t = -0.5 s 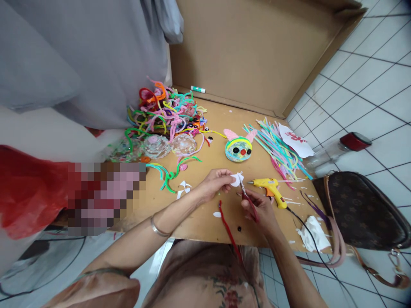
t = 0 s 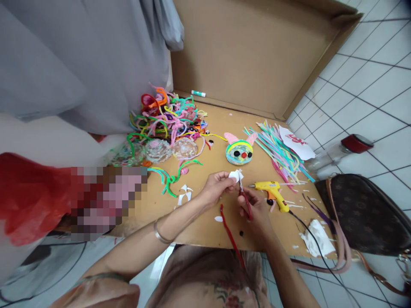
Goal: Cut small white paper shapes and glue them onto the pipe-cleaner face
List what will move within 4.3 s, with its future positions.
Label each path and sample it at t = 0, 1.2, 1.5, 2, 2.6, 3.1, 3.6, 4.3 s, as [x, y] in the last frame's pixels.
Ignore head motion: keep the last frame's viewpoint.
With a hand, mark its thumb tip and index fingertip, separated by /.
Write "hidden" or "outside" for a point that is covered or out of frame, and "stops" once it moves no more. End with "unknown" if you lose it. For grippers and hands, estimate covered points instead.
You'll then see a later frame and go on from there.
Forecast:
red-handled scissors: [245, 198] [246, 202] [248, 201] [249, 202] [250, 203] [251, 207] stops
small white paper circle: [235, 176] [236, 179] [237, 179] [237, 181] [239, 184] [237, 186] [237, 189] [230, 176]
white paper offcut: hidden hidden hidden hidden hidden [246, 184] [245, 188] [202, 215]
left hand: [239, 180]/[235, 183] [239, 181]/[234, 182] [240, 184]/[235, 185] [240, 184]/[236, 184] [241, 188]/[237, 187] [239, 190]/[237, 189] [238, 194]/[236, 192] [231, 180]/[228, 180]
right hand: [237, 197]/[235, 190] [242, 203]/[237, 197] [242, 201]/[238, 193] [242, 203]/[238, 195] [244, 204]/[239, 195] [245, 209]/[240, 200] [244, 212]/[239, 205] [250, 219]/[249, 204]

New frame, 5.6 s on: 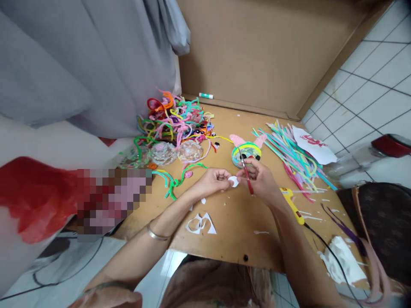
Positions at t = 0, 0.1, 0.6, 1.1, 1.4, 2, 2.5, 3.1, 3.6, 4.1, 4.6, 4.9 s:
red-handled scissors: [247, 175] [247, 181] [254, 170] [251, 170] [236, 180] [238, 182] [238, 183] [238, 182] [237, 182] [237, 183] [246, 176] [240, 180]
small white paper circle: [234, 181] [233, 184] [238, 176] [233, 173] [220, 160] [224, 166] [225, 166] [225, 166] [223, 166] [222, 167] [221, 174] [227, 186]
left hand: [235, 184]/[231, 185] [236, 187]/[232, 188] [237, 176]/[236, 176] [235, 173]/[233, 175] [223, 162]/[220, 161] [228, 167]/[224, 170] [229, 168]/[224, 171] [228, 168]/[223, 170] [226, 168]/[221, 169] [224, 169]/[220, 168] [223, 178]/[219, 177] [226, 190]/[225, 189]
right hand: [233, 180]/[239, 165] [233, 183]/[238, 169] [241, 173]/[247, 166] [239, 172]/[244, 165] [226, 182]/[227, 177] [228, 181]/[225, 181] [227, 181]/[226, 180] [228, 180]/[226, 181] [228, 183]/[227, 182] [226, 185]/[227, 184] [231, 180]/[239, 169] [228, 184]/[235, 172]

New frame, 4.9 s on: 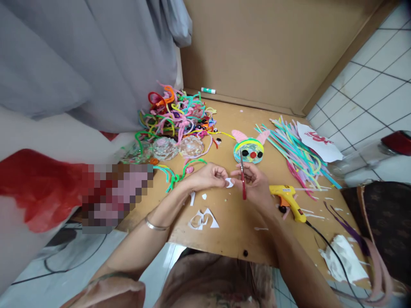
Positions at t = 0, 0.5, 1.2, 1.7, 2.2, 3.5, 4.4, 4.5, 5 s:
red-handled scissors: [243, 176] [244, 182] [273, 170] [263, 169] [247, 174] [243, 177] [242, 176] [243, 177] [248, 176]
small white paper circle: [229, 182] [232, 185] [254, 165] [244, 165] [231, 153] [232, 157] stops
left hand: [228, 186]/[227, 185] [233, 189]/[231, 187] [258, 168]/[255, 170] [247, 167]/[244, 167] [234, 155]/[231, 156] [235, 158]/[232, 162] [235, 160]/[232, 162] [235, 159]/[232, 163] [237, 158]/[233, 159]
right hand: [230, 180]/[237, 168] [232, 185]/[236, 173] [259, 167]/[265, 163] [251, 167]/[257, 161] [237, 173]/[237, 172] [233, 173]/[233, 176] [232, 173]/[234, 177] [232, 174]/[234, 178] [239, 172]/[238, 178]

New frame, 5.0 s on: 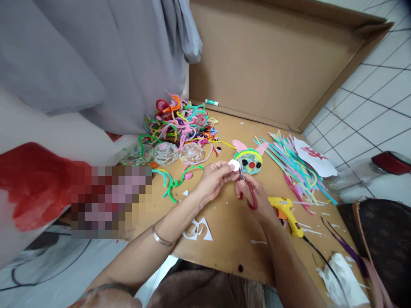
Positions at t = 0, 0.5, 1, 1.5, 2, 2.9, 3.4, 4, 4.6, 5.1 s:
red-handled scissors: [246, 185] [249, 186] [249, 186] [248, 187] [250, 191] [265, 177] [264, 176] [248, 186] stops
small white paper circle: [234, 165] [234, 168] [234, 169] [233, 169] [230, 177] [244, 181] [245, 177] [233, 167] stops
left hand: [237, 167]/[232, 168] [236, 170]/[232, 170] [237, 170]/[232, 170] [235, 170]/[231, 170] [230, 181]/[229, 179] [242, 171]/[241, 176] [247, 177]/[244, 177] [236, 165]/[234, 169] stops
right hand: [238, 180]/[236, 186] [239, 183]/[236, 185] [236, 185]/[237, 187] [235, 186]/[237, 188] [239, 193]/[237, 194] [250, 179]/[256, 171] [249, 177]/[256, 170] [236, 184]/[237, 183] stops

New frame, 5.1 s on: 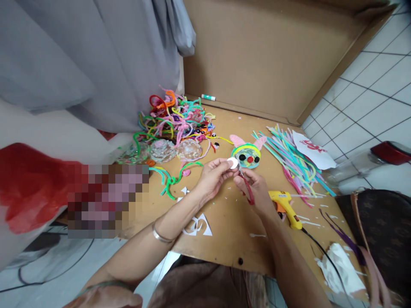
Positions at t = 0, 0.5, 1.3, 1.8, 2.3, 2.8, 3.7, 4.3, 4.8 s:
small white paper circle: [232, 163] [232, 163] [232, 164] [233, 168] [232, 169] [230, 172] [233, 163] stops
left hand: [235, 162]/[232, 166] [235, 162]/[232, 164] [236, 163]/[232, 165] [238, 168]/[233, 170] [235, 170]/[231, 171] [232, 172]/[231, 173] [239, 168]/[237, 169] stops
right hand: [233, 177]/[233, 177] [234, 179]/[235, 181] [234, 184]/[239, 185] [234, 185]/[237, 179] [234, 186]/[239, 185] [233, 191]/[239, 189] [234, 181]/[238, 181] stops

